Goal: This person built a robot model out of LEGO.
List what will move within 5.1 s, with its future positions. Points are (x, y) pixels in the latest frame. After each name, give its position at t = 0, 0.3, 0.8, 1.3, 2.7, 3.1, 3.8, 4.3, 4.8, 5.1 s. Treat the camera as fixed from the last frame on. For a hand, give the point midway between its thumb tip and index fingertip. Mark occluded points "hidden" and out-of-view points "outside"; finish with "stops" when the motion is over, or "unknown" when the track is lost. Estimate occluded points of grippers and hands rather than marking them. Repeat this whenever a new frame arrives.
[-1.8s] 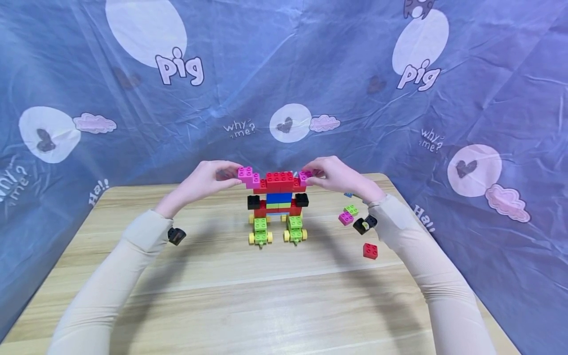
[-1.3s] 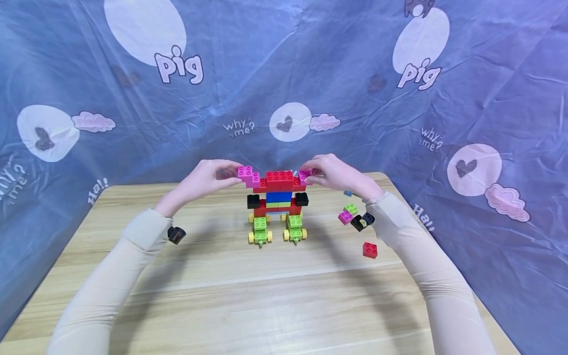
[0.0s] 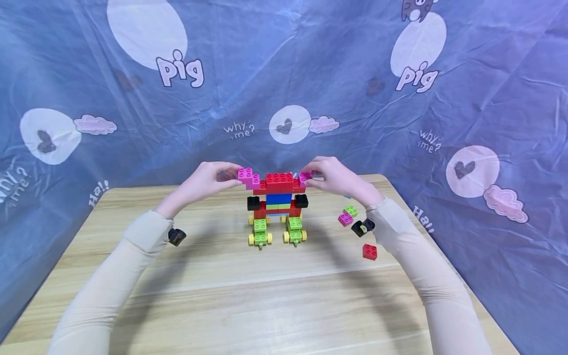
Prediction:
pink square brick: (345, 220) (345, 220) (345, 220) (345, 220) (337, 225) (337, 222) (335, 197) (331, 176) (324, 171) (320, 171)
right hand: (309, 179) (320, 176) (349, 201) (352, 220) (342, 231) (341, 227) (339, 199) (335, 178) (328, 172) (323, 173)

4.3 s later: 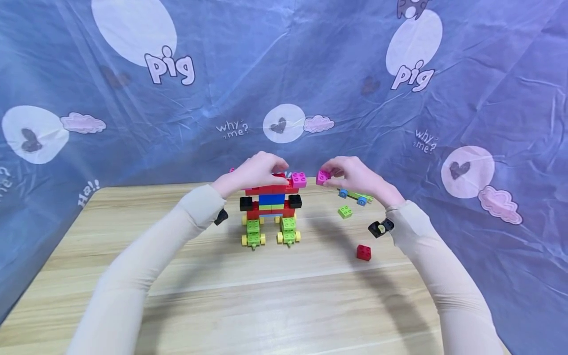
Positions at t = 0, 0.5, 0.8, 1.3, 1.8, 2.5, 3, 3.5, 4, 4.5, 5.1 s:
pink square brick: (323, 177) (316, 172) (312, 172) (308, 173) stops
right hand: (329, 179) (321, 173) (316, 173) (313, 173) stops

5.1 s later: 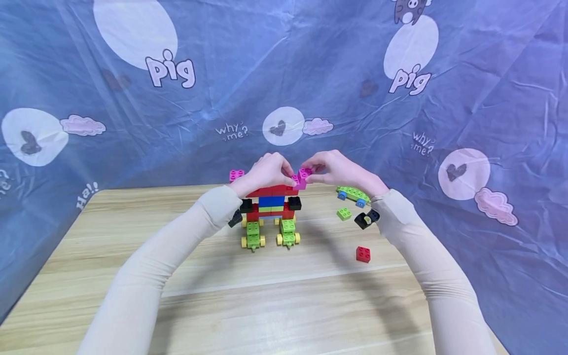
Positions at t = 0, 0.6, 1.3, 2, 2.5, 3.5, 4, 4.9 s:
left hand: (301, 181) (301, 180) (301, 180) (301, 181) (300, 180) (295, 175) (269, 170) (242, 176)

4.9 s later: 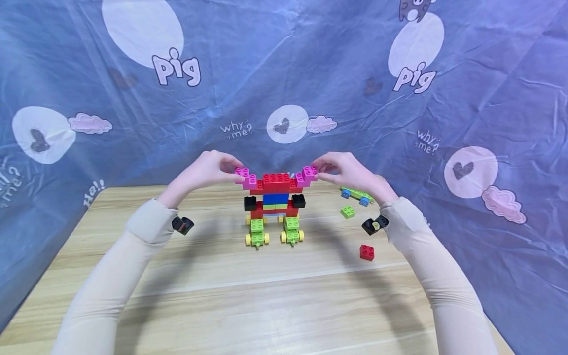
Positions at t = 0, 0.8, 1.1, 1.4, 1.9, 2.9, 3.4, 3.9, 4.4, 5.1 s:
red square brick: (367, 252) (367, 252) (367, 252) (367, 252) (367, 252) (367, 251) (367, 250) (360, 242) (350, 220) (342, 177)
right hand: (320, 171) (336, 188) (345, 200) (354, 215) (368, 239) (372, 254) (372, 255) (365, 245) (356, 224) (348, 180)

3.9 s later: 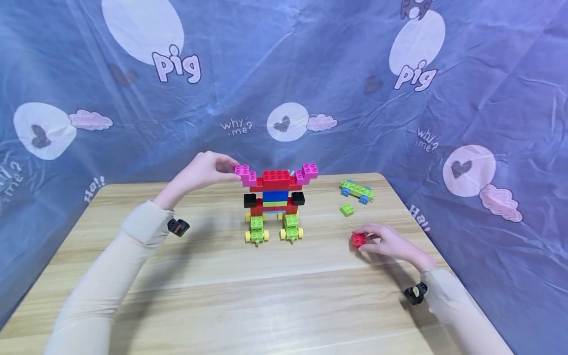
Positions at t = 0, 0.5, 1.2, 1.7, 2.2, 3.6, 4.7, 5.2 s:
red square brick: (359, 240) (349, 218) (342, 176) (319, 158) (296, 157) (277, 169) stops
right hand: (364, 243) (355, 222) (347, 178) (323, 160) (301, 158) (280, 170) stops

